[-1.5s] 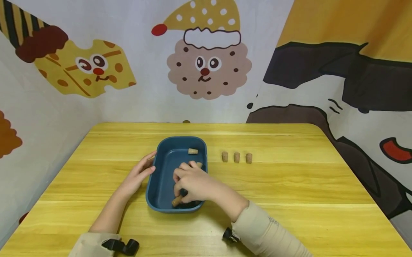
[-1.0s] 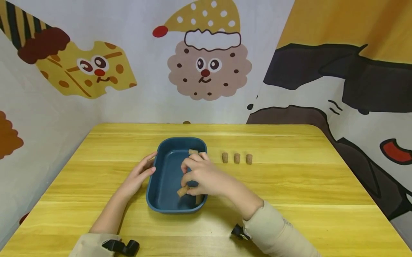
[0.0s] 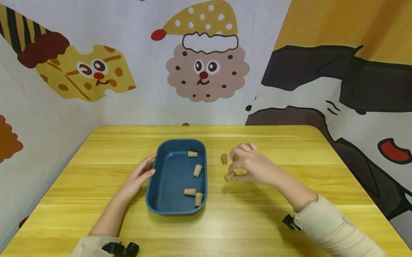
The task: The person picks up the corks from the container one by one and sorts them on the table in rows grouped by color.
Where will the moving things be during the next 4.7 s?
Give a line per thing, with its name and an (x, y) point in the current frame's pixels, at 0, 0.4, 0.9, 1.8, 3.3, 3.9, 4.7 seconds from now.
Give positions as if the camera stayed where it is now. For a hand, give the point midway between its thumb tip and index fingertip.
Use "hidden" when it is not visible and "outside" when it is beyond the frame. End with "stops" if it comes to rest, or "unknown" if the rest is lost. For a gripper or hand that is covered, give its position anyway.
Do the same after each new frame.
dark brown cork: (230, 176) (246, 170) (257, 166) (259, 162) stops
right hand: (233, 176) (249, 172) (260, 167) (263, 163) (263, 161) (260, 152) (208, 158)

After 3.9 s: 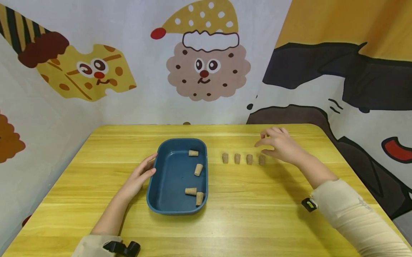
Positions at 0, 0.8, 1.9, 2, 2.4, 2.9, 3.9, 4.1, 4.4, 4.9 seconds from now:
light tan cork: (193, 153) (193, 153) (193, 153) (193, 153) (193, 153) (192, 152) (194, 149) (203, 152) (216, 155) (226, 162)
right hand: (261, 151) (209, 157) (193, 151) (193, 151) (193, 152) (191, 152) (197, 150) (205, 153) (219, 157) (230, 164)

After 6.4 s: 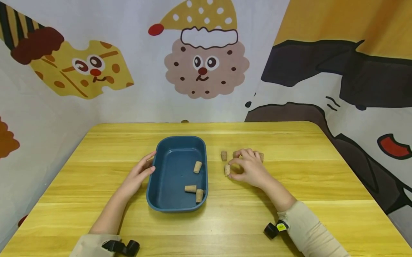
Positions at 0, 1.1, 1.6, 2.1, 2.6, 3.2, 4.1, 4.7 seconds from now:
light tan cork: (198, 167) (198, 167) (197, 167) (196, 167) (195, 163) (207, 160) (237, 164) (238, 169)
right hand: (230, 171) (199, 167) (193, 166) (197, 167) (193, 165) (208, 160) (239, 166) (240, 170)

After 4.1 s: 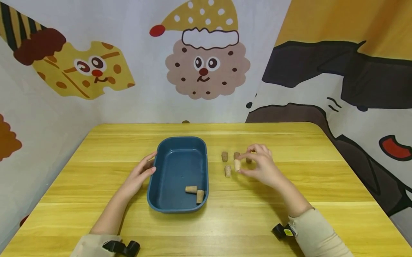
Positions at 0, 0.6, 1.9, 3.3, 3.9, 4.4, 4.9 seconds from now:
right hand: (239, 167) (241, 171) (241, 172) (188, 184) (188, 192) stops

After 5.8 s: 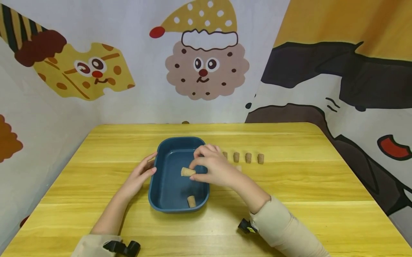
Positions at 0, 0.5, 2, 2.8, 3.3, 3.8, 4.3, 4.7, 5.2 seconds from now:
light tan cork: (188, 172) (212, 166) (251, 169) stops
right hand: (191, 176) (215, 171) (253, 174) (254, 176) (254, 177) (253, 178) (254, 177) (254, 175) (223, 166)

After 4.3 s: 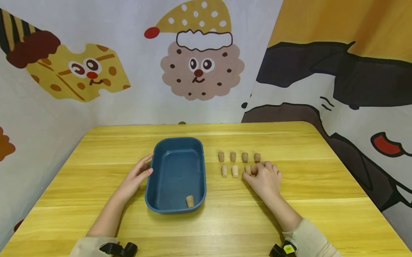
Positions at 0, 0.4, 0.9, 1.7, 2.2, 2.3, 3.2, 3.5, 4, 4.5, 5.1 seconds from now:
light tan cork: (190, 201) (190, 201) (190, 201) (190, 201) (189, 202) (189, 202) (185, 192) (195, 185) (223, 174) (248, 171) (259, 171)
right hand: (250, 176) (250, 174) (219, 166) (187, 199) (190, 205) (190, 205) (186, 195) (194, 187) (223, 176) (250, 172) (261, 172)

